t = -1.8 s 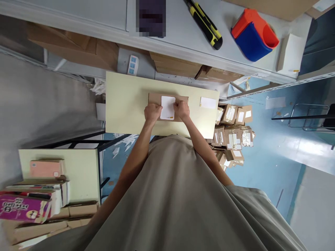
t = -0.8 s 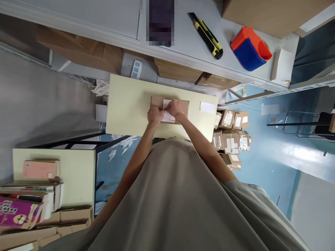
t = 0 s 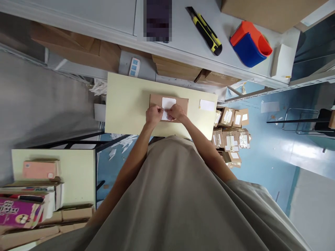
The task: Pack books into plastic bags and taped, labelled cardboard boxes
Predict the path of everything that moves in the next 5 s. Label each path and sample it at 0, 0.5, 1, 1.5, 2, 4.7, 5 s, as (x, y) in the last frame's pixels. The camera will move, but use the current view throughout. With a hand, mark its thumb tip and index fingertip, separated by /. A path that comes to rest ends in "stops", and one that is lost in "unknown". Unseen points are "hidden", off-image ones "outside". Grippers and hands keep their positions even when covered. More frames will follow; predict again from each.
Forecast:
taped cardboard box with white label: (169, 109) (168, 108) (168, 110) (169, 110) (173, 119) hidden hidden
left hand: (162, 110)/(163, 111) (162, 119)/(162, 113) (163, 119)/(161, 115) (150, 126)/(152, 120) (154, 118)/(155, 118) (218, 157)/(210, 155) (200, 164)/(196, 160)
right hand: (165, 111)/(168, 117) (164, 111)/(166, 115) (167, 119)/(171, 121) (187, 127)/(186, 121) (190, 122)/(190, 121) (214, 158)/(213, 157) (204, 155)/(201, 154)

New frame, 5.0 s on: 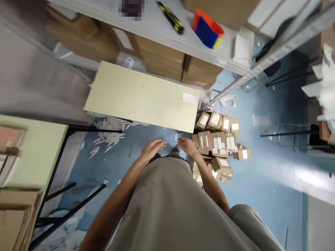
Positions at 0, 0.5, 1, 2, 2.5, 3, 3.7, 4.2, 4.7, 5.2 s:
bunch of large flattened cardboard boxes: hidden (2, 235) (2, 235) (2, 235) (2, 235) (2, 235) outside outside outside outside
small pink illustrated book: (9, 137) (9, 137) (9, 137) (9, 137) (9, 137) (9, 137) (9, 137) (9, 137) (9, 137) (1, 138)
left hand: (166, 141)/(166, 143) (30, 170)/(54, 169) outside outside outside outside outside outside outside outside
right hand: (178, 142)/(176, 141) (85, 143)/(91, 141) outside/(7, 169) outside (21, 215)/(24, 215) (22, 220)/(19, 219) outside outside (1, 219)/outside outside

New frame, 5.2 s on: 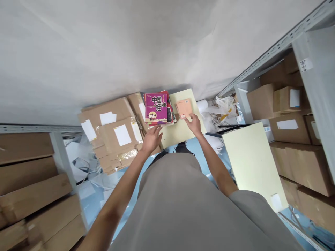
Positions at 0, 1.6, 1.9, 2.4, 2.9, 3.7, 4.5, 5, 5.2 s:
small pink illustrated book: (184, 107) (226, 174) (235, 194) (254, 185) (284, 180) (297, 174) (301, 188) (301, 185) (297, 184)
left hand: (161, 133)/(163, 128) (222, 161)/(218, 163) (229, 190)/(226, 183) (252, 190)/(247, 181) (290, 188)/(281, 174) (301, 191)/(300, 184) (311, 190)/(305, 186) (311, 191)/(300, 186) (310, 189)/(302, 183)
right hand: (184, 119)/(187, 116) (236, 190)/(234, 184) (254, 210)/(254, 200) (272, 201)/(268, 192) (304, 196)/(288, 184) (309, 186)/(295, 179) (322, 202)/(312, 193) (320, 202)/(311, 189) (318, 201)/(310, 188)

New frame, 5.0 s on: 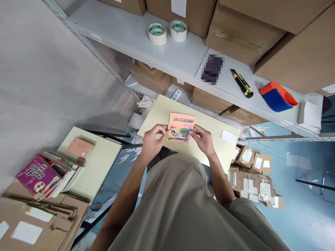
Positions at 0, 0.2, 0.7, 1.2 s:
left hand: (170, 131)/(166, 134) (168, 131)/(172, 128) (172, 130)/(171, 136) (183, 141)/(188, 142)
right hand: (189, 131)/(187, 124) (190, 131)/(189, 123) (190, 128)/(188, 138) (182, 132)/(178, 129)

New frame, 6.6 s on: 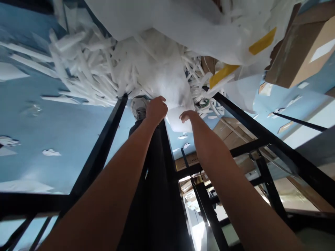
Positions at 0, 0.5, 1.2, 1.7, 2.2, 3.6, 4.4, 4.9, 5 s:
long white foam wrapping sheet: (175, 98) (176, 101) (241, 209) hidden hidden outside (218, 217) (226, 229) (225, 231)
left hand: (163, 105)/(166, 102) (165, 118)/(166, 104) unknown

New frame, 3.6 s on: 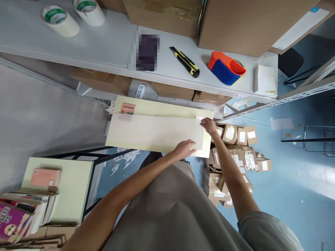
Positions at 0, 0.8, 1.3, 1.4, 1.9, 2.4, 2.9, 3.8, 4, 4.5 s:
small pink illustrated book: (127, 111) (127, 111) (127, 111) (127, 111) (128, 112) (134, 117) (178, 138) (180, 136) (179, 136) (180, 131)
long white foam wrapping sheet: (155, 134) (154, 136) (154, 136) (153, 136) (153, 136) (156, 135) (156, 135) (157, 134) (149, 132) (146, 131)
left hand: (194, 148)/(196, 144) (140, 141)/(137, 131) (127, 134)/(131, 130) (125, 131)/(129, 127) (126, 113)/(125, 112) (126, 114)/(128, 117) (173, 138)/(172, 139) (177, 136)/(174, 136) stops
right hand: (201, 124)/(201, 122) (185, 132)/(184, 133) (129, 125)/(128, 130) (130, 124)/(128, 130) (131, 123)/(131, 130) (144, 122)/(140, 129) (182, 140)/(181, 141) (191, 141)/(190, 144) (182, 141)/(182, 143) (175, 140)/(175, 142)

